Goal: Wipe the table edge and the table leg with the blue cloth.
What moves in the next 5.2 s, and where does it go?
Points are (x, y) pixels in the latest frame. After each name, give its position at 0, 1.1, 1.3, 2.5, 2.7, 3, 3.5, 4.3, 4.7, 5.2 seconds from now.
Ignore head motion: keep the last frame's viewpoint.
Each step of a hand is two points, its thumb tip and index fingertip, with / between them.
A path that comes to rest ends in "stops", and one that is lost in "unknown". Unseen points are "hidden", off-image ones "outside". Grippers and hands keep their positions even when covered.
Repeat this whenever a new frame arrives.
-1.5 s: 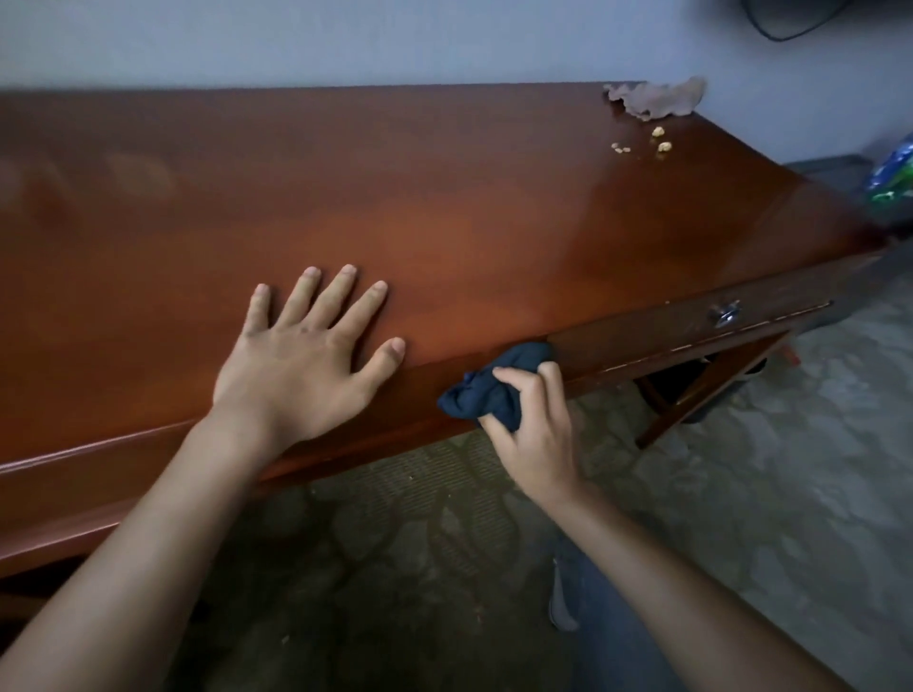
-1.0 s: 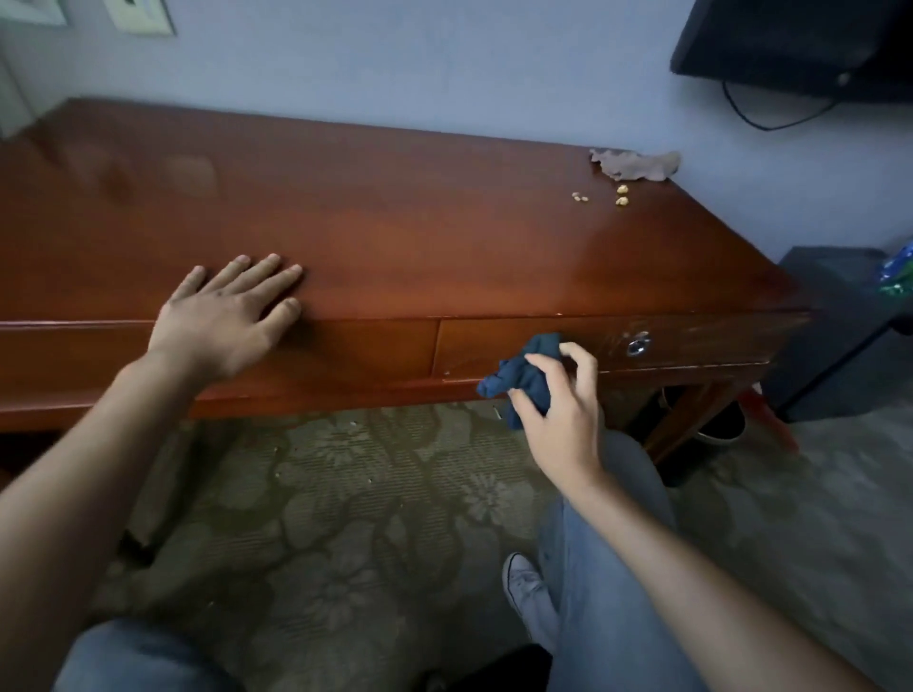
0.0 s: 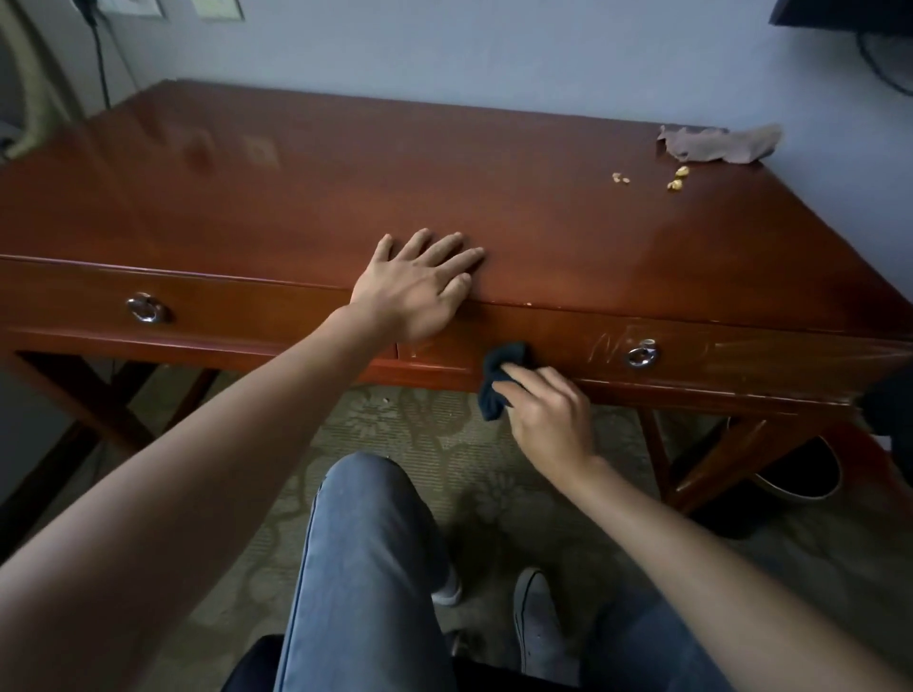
blue cloth: (499, 378) (359, 392) (507, 401) (642, 423) (533, 411) (739, 427) (753, 430) (842, 425) (789, 421) (758, 418)
left hand: (465, 274)/(479, 241) (455, 274)/(473, 242) (458, 275)/(474, 242) (588, 299)/(573, 250) (585, 301)/(571, 248) (588, 300)/(572, 248) (590, 298)/(572, 248) (589, 299)/(574, 251) (586, 300)/(576, 249) (573, 296)/(578, 248)
right hand: (521, 394)/(503, 381) (372, 364)/(370, 383) (521, 411)/(515, 415) (650, 418)/(670, 420) (536, 404)/(559, 407) (750, 431)/(763, 418) (758, 430)/(769, 423) (828, 440)/(858, 406) (777, 438)/(802, 399) (746, 429)/(770, 391)

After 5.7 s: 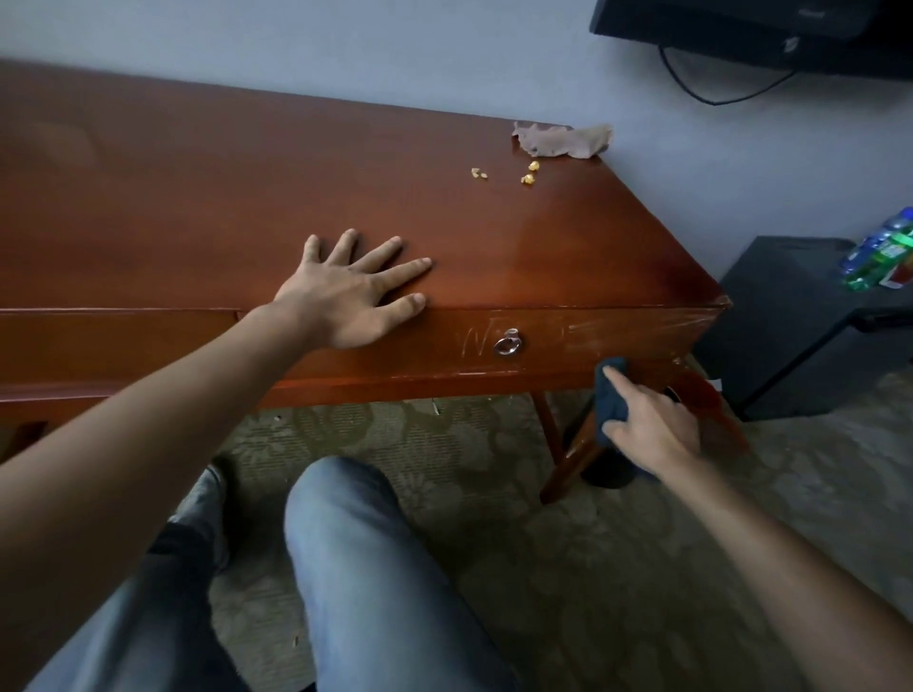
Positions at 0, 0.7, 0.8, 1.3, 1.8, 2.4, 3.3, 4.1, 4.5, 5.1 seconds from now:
blue cloth: (609, 399) (398, 398) (460, 395) (343, 402) (454, 362) (378, 388) (457, 326) (417, 378) (383, 382) (499, 332)
left hand: (424, 293)/(429, 251) (402, 284)/(418, 250) (398, 288)/(412, 252) (398, 288)/(411, 251) (399, 285)/(412, 250) (400, 287)/(411, 251) (368, 268)/(408, 261) (408, 298)/(410, 252) (410, 298)/(407, 250) (462, 336)/(489, 263)
right hand: (605, 414)/(611, 360) (414, 426)/(391, 368) (470, 421)/(449, 365) (354, 429)/(334, 370) (457, 364)/(475, 336) (384, 394)/(387, 381) (462, 324)/(475, 334) (424, 384)/(433, 379) (388, 382)/(406, 379) (499, 319)/(520, 324)

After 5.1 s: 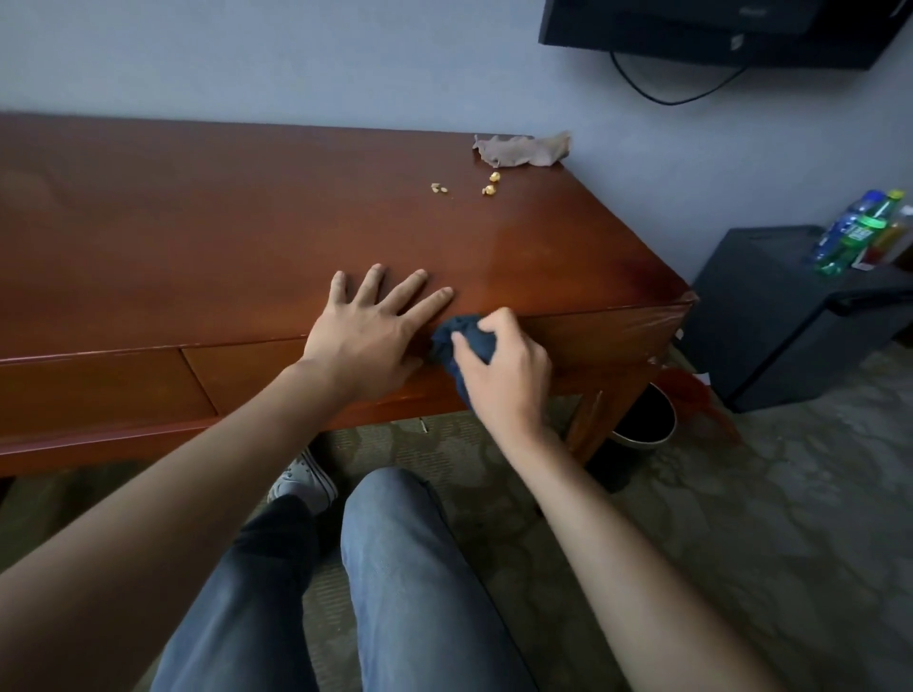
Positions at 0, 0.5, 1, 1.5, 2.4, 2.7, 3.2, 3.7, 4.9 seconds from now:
blue cloth: (462, 347) (504, 389) (517, 390) (562, 378) (595, 364) (591, 334) (636, 313) (598, 275) (199, 318)
left hand: (427, 354)/(447, 277) (432, 362)/(446, 276) (451, 364)/(449, 281) (505, 360)/(530, 275) (500, 365)/(523, 275) (500, 363)/(525, 273) (490, 366)/(523, 273) (492, 367)/(518, 276) (136, 407)/(147, 324)
right hand: (461, 334)/(484, 338) (507, 367)/(522, 378) (521, 381)/(532, 376) (565, 377)/(576, 373) (608, 351)/(620, 342) (599, 330)/(614, 324) (647, 305)/(652, 312) (617, 261)/(615, 278) (215, 346)/(191, 317)

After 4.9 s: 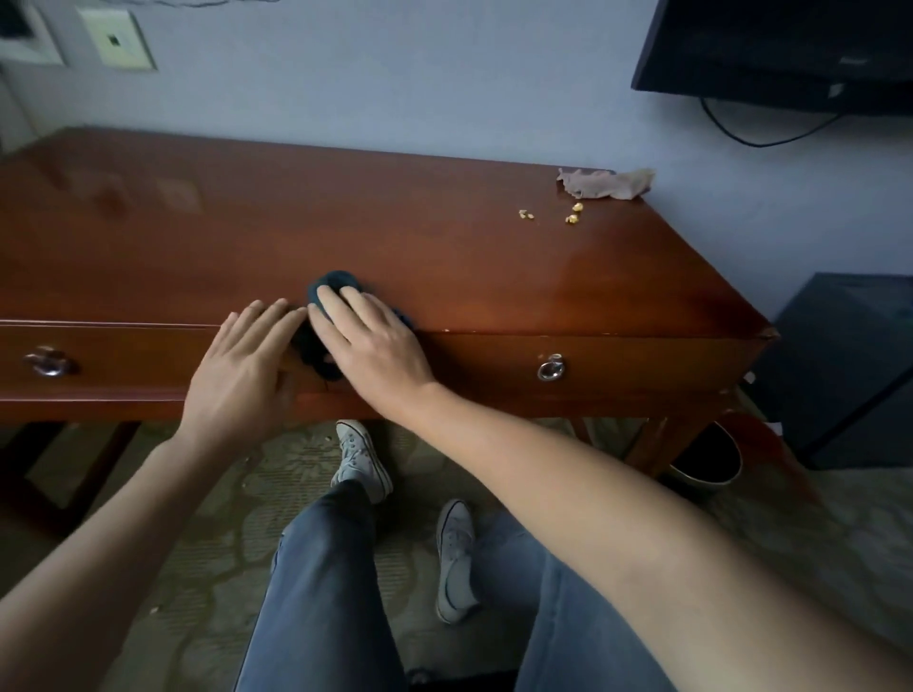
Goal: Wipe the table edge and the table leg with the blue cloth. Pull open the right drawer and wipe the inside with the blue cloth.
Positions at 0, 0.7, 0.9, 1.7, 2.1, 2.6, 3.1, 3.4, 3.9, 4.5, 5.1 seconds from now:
blue cloth: (334, 307) (622, 324) (594, 286) (613, 365) (456, 460) (514, 478) (312, 501) (534, 493) (604, 498) outside (733, 388)
wooden drawer with ring pull: (545, 367) (530, 368) (536, 371) (561, 406) (569, 404) (567, 412) (561, 424) (558, 423) (522, 434) (527, 441) (523, 449)
left hand: (278, 374)/(295, 308) (552, 373)/(532, 370) (554, 358)/(537, 378) (455, 459)/(435, 412) (336, 458)/(317, 435) (330, 489)/(306, 460) (303, 509)/(283, 450) (308, 518)/(358, 468) (486, 538)/(521, 501) (730, 512)/(752, 483) (710, 526)/(762, 482)
right hand: (343, 331)/(327, 306) (659, 338)/(642, 316) (606, 290)/(595, 274) (609, 342)/(591, 329) (457, 445)/(460, 440) (510, 488)/(504, 456) (323, 502)/(335, 490) (533, 494)/(535, 469) (614, 503)/(616, 480) outside (710, 368)/(747, 387)

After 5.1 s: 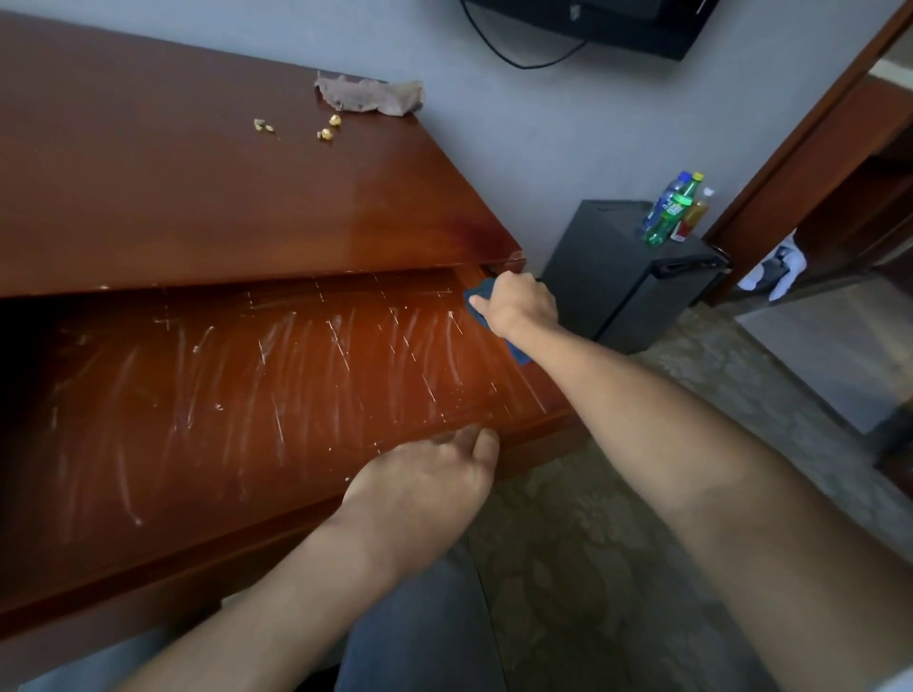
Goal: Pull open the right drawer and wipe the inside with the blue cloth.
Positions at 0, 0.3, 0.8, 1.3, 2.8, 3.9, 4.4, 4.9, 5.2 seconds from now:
blue cloth: (492, 314) (528, 362) (538, 374) (534, 371) (21, 306) (105, 426) (75, 486) (53, 592) (76, 458)
wooden drawer with ring pull: (271, 421) (274, 429) (279, 437) (266, 469) (310, 502) (299, 486) (291, 481) (300, 486) (299, 493)
left hand: (451, 462)/(494, 407) (487, 484)/(483, 458) (479, 498)/(496, 452) (496, 563)/(527, 494) outside outside outside outside outside
right hand: (472, 296)/(503, 311) (499, 356)/(533, 347) (504, 359)/(543, 366) (513, 364)/(539, 376) outside (45, 395)/(56, 377) (58, 474)/outside outside (23, 459)/(29, 438)

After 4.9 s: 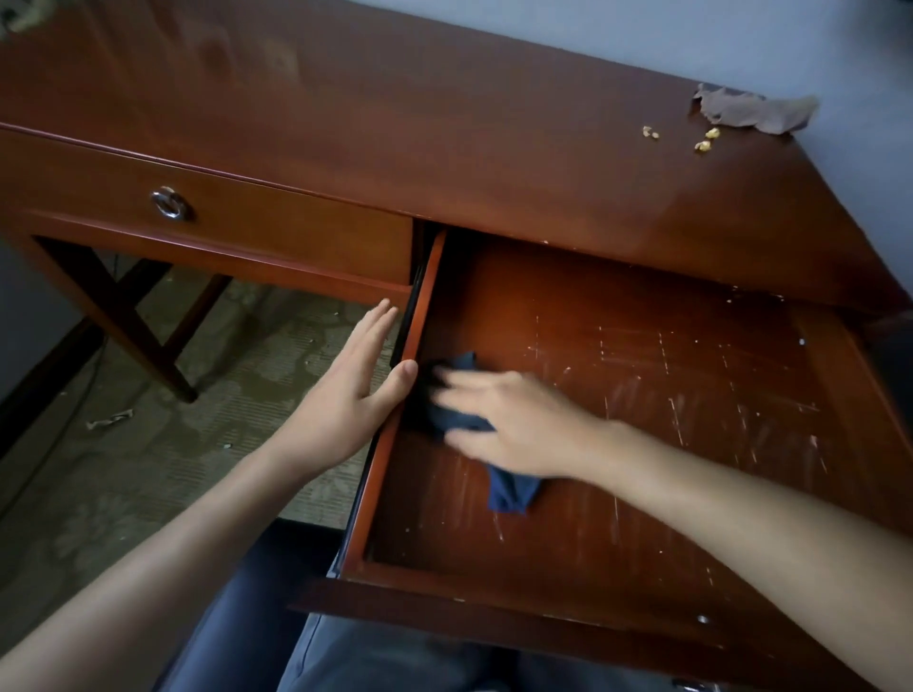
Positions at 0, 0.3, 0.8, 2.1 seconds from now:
blue cloth: (478, 428) (490, 351) (444, 529) (432, 530)
left hand: (414, 362)/(398, 303) (410, 364)/(423, 319) (417, 354)/(431, 311) (455, 387)/(467, 372)
right hand: (445, 436)/(421, 384) (471, 339)/(470, 327) (467, 536)/(416, 505) (455, 552)/(404, 533)

